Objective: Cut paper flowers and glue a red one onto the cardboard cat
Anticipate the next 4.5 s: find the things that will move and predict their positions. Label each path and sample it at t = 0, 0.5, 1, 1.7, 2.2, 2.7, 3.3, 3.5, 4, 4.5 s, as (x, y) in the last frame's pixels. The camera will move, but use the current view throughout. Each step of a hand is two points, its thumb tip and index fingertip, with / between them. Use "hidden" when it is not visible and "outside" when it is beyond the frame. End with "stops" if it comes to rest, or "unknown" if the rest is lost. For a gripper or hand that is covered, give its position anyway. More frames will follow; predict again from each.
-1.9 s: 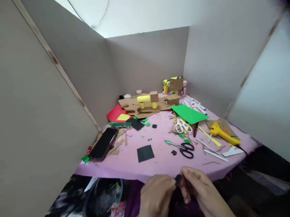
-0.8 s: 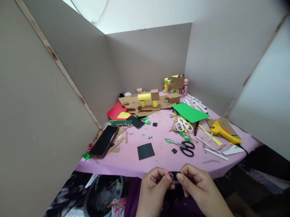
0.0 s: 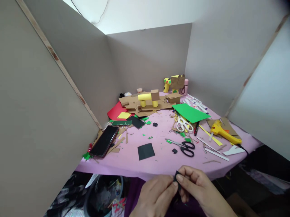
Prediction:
small folded black paper: (177, 177) (176, 179) (175, 179) (178, 177) (178, 177) (176, 174) (177, 174) (175, 175) (175, 174) (174, 172)
left hand: (171, 193)/(182, 187) (170, 185)/(179, 188) (174, 182)/(171, 186) (177, 180)/(173, 182) (177, 182)/(180, 191) (176, 176)/(176, 187) (171, 175)/(177, 182) (172, 178)/(174, 190) (173, 178)/(176, 190) (172, 175)/(172, 188)
right hand: (175, 173)/(179, 185) (175, 174)/(180, 188) (176, 176)/(181, 191) (177, 177)/(183, 190) (178, 177)/(184, 192) (175, 178)/(180, 189) (175, 172)/(182, 183) (174, 175)/(181, 187) (175, 175)/(181, 186) (177, 169)/(179, 182)

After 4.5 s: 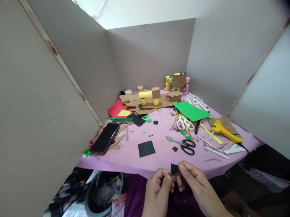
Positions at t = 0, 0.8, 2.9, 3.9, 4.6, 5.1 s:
small folded black paper: (174, 169) (168, 167) (173, 177) (173, 173) (174, 174) (174, 177)
black-handled scissors: (184, 145) (184, 145) (187, 206) stops
left hand: (172, 172)/(173, 185) (170, 172)/(168, 179) (178, 185)/(176, 198) (177, 183)/(175, 193) (179, 185)/(176, 194) (174, 187)/(171, 195)
right hand: (177, 166)/(180, 179) (182, 154)/(180, 157) outside/(169, 192) outside/(168, 193) outside/(168, 195) unknown

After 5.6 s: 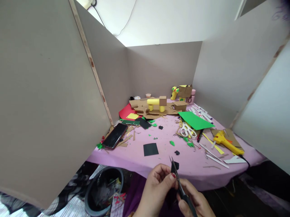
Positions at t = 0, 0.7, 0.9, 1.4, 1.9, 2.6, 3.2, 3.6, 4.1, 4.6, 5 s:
small folded black paper: (175, 167) (176, 171) (176, 171) (177, 170) (177, 173) (176, 172) (174, 174) (175, 169) (176, 155) (174, 152) (182, 161)
black-handled scissors: (182, 189) (184, 191) (184, 191) (181, 190) (182, 190) (182, 189) (182, 190) (184, 188) (184, 170) (185, 165) (191, 160)
left hand: (174, 172)/(171, 178) (175, 176)/(170, 182) (174, 177)/(169, 181) (174, 171)/(172, 178) (175, 173)/(172, 180) (176, 171)/(173, 179) (171, 172)/(170, 178) (172, 170)/(171, 172) (173, 157)/(172, 158) (174, 154)/(172, 156) (183, 163)/(180, 167)
right hand: (178, 202)/(172, 191) (180, 205)/(177, 198) (180, 206)/(177, 200) (178, 202)/(172, 192) (180, 203)/(175, 195) (179, 201)/(173, 190) (177, 203)/(175, 196) (178, 194)/(178, 191) (176, 172)/(181, 175) (177, 164)/(180, 165) (180, 161)/(184, 152)

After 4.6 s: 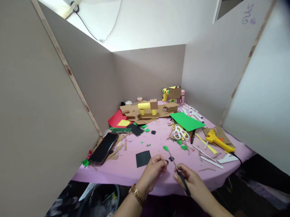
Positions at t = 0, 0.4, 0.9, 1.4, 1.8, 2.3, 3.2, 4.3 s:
small folded black paper: (167, 162) (175, 175) (170, 177) (153, 161) (145, 135) (147, 133) (147, 133) hidden
black-handled scissors: (180, 174) (185, 169) (183, 169) (181, 159) (181, 159) (181, 159) (182, 156) (181, 155)
black paper square: (143, 159) (143, 159) (143, 159) (143, 159) (143, 159) (143, 159) (144, 158) (166, 174)
left hand: (168, 164)/(166, 165) (176, 174)/(174, 180) (169, 171)/(170, 181) (153, 156)/(153, 164) (146, 131)/(145, 130) (144, 128)/(143, 127) (140, 153)/(142, 161) (162, 179)/(162, 166)
right hand: (172, 174)/(175, 174) (173, 173)/(177, 161) (176, 173)/(174, 163) (182, 162)/(179, 157) (181, 161)/(179, 157) (181, 162)/(179, 158) (180, 157)/(178, 155) (169, 169)/(174, 179)

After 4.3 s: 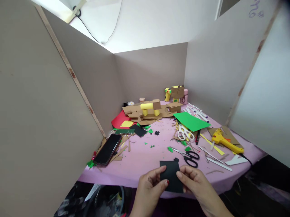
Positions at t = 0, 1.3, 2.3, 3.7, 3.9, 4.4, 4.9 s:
black paper square: (171, 176) (165, 168) (170, 170) (177, 184) (177, 184) (178, 186) (178, 187)
left hand: (168, 182)/(167, 168) (160, 172)/(163, 176) (169, 172)/(165, 174) (176, 181)/(173, 190) (174, 178)/(170, 192) (177, 183)/(177, 191) (177, 186)/(176, 196)
right hand: (175, 172)/(180, 181) (173, 171)/(172, 177) (174, 169)/(173, 166) (183, 181)/(184, 190) (182, 180)/(184, 189) (183, 179)/(183, 190) (178, 179)/(178, 185)

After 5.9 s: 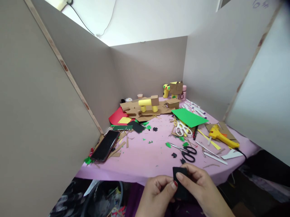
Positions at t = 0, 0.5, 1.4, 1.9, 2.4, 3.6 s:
black paper square: (181, 183) (183, 185) (179, 187) (174, 182) (168, 182) (165, 178)
left hand: (179, 182)/(182, 195) (181, 189)/(181, 193) (170, 173)/(170, 184) (168, 173)/(169, 178) (166, 167)/(167, 175) (159, 161)/(160, 165)
right hand: (176, 174)/(180, 181) (176, 175)/(179, 182) (174, 171)/(187, 187) (173, 172)/(182, 187) (170, 176)/(176, 190) (172, 178)/(177, 192)

